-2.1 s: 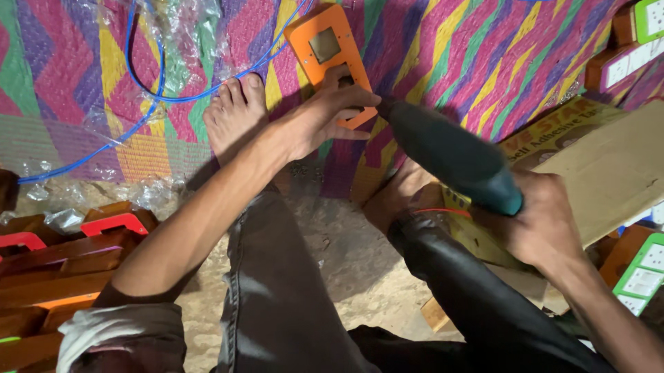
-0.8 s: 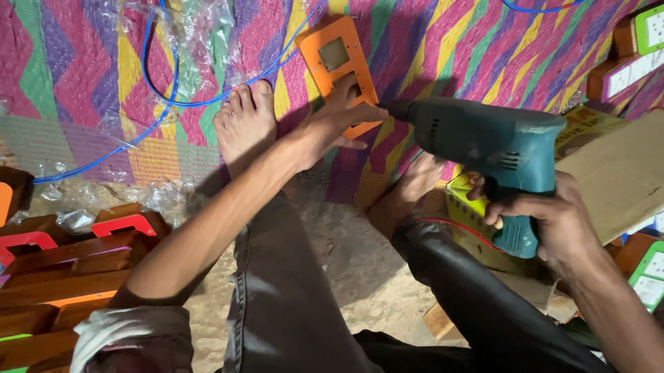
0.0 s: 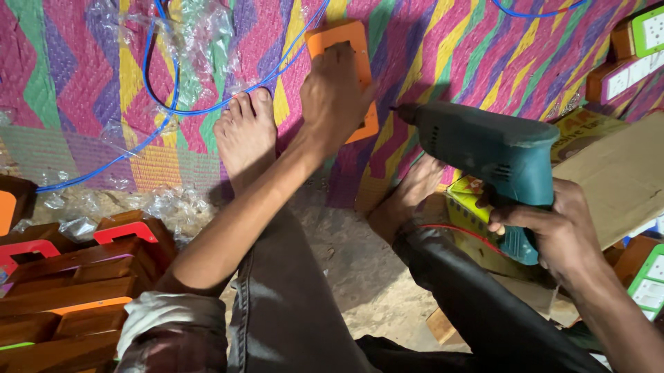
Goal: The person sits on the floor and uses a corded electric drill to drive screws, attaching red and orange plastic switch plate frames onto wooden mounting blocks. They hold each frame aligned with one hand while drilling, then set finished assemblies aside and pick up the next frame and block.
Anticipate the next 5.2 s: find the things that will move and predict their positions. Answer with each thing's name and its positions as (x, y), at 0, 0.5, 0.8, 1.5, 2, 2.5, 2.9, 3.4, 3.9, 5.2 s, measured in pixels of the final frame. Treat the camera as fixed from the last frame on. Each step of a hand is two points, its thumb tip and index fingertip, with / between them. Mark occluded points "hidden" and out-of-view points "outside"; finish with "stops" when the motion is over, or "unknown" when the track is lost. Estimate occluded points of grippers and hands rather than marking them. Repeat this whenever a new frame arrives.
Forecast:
teal corded electric drill: (490, 152) (499, 153) (504, 154) (506, 160) (511, 167) (512, 169) (505, 170) (497, 172) (459, 185) (440, 178)
orange three-slot switch plate on wooden block: (342, 81) (341, 100) (340, 98) (333, 134) (331, 140) (335, 113) (323, 112) (321, 104) (322, 98) (325, 96)
left hand: (374, 81)/(350, 54) (364, 122)/(359, 103) (358, 117)/(358, 94) (353, 144)/(355, 130) (357, 156)/(349, 142) (349, 140)/(358, 121) (329, 139)/(334, 127) (324, 142)/(340, 116) (328, 135)/(354, 111) (339, 140)/(338, 130)
right hand: (513, 217)/(492, 199) (520, 220)/(499, 204) (526, 223)/(504, 207) (523, 229)/(507, 212) (526, 232)/(511, 218) (525, 238)/(511, 218) (522, 239)/(509, 223) (507, 240)/(500, 222) (478, 249)/(471, 230) (460, 243)/(462, 230)

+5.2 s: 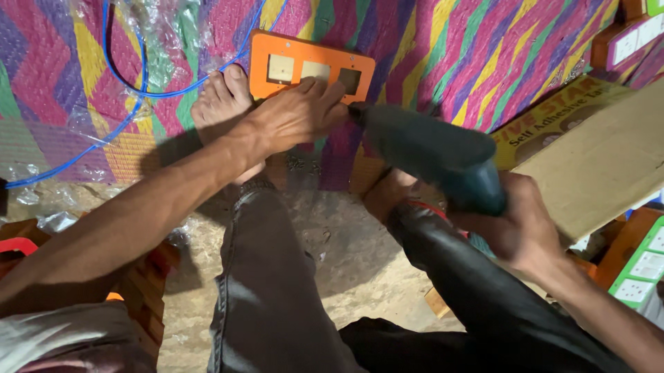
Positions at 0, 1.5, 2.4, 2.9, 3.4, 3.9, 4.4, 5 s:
teal corded electric drill: (436, 155) (457, 153) (460, 145) (456, 147) (438, 151) (503, 118) (473, 118) (476, 114)
orange three-slot switch plate on wooden block: (312, 72) (295, 33) (312, 64) (314, 62) (315, 63) (315, 65) (316, 76) (317, 77)
left hand: (329, 119)/(328, 108) (309, 61)/(300, 43) (318, 89)/(312, 84) (322, 90)/(315, 87) (315, 93)/(309, 87) (318, 88)/(314, 84) (320, 103)/(320, 93) (319, 106)/(320, 93)
right hand: (457, 222)/(459, 209) (476, 216)/(476, 204) (472, 215)/(462, 187) (468, 216)/(462, 189) (467, 218)/(472, 209) (504, 201)/(493, 174) (482, 194)/(475, 169) (483, 192)/(475, 165)

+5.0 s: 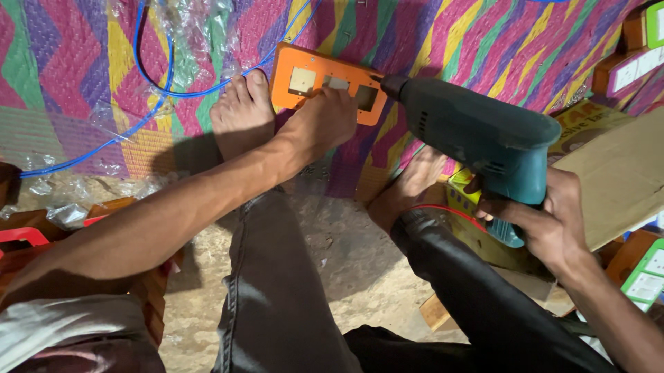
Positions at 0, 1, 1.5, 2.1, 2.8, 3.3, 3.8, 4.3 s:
teal corded electric drill: (486, 132) (498, 110) (550, 121) (493, 142) (484, 141) (488, 141) (472, 165) (468, 167)
orange three-slot switch plate on wooden block: (331, 86) (334, 86) (332, 86) (329, 83) (328, 83) (321, 119) (321, 128) (321, 125)
left hand: (331, 114)/(332, 102) (334, 115)/(335, 104) (332, 117)/(331, 99) (323, 115)/(328, 101) (286, 67)/(276, 52) (299, 93)/(301, 70) (301, 93)/(306, 66) (298, 94)/(306, 66)
right hand: (490, 207)/(483, 181) (513, 180)/(502, 165) (560, 191)/(535, 156) (502, 193)/(490, 176) (493, 193)/(486, 182) (497, 197)/(486, 185) (488, 238)/(479, 211) (487, 245)/(479, 221)

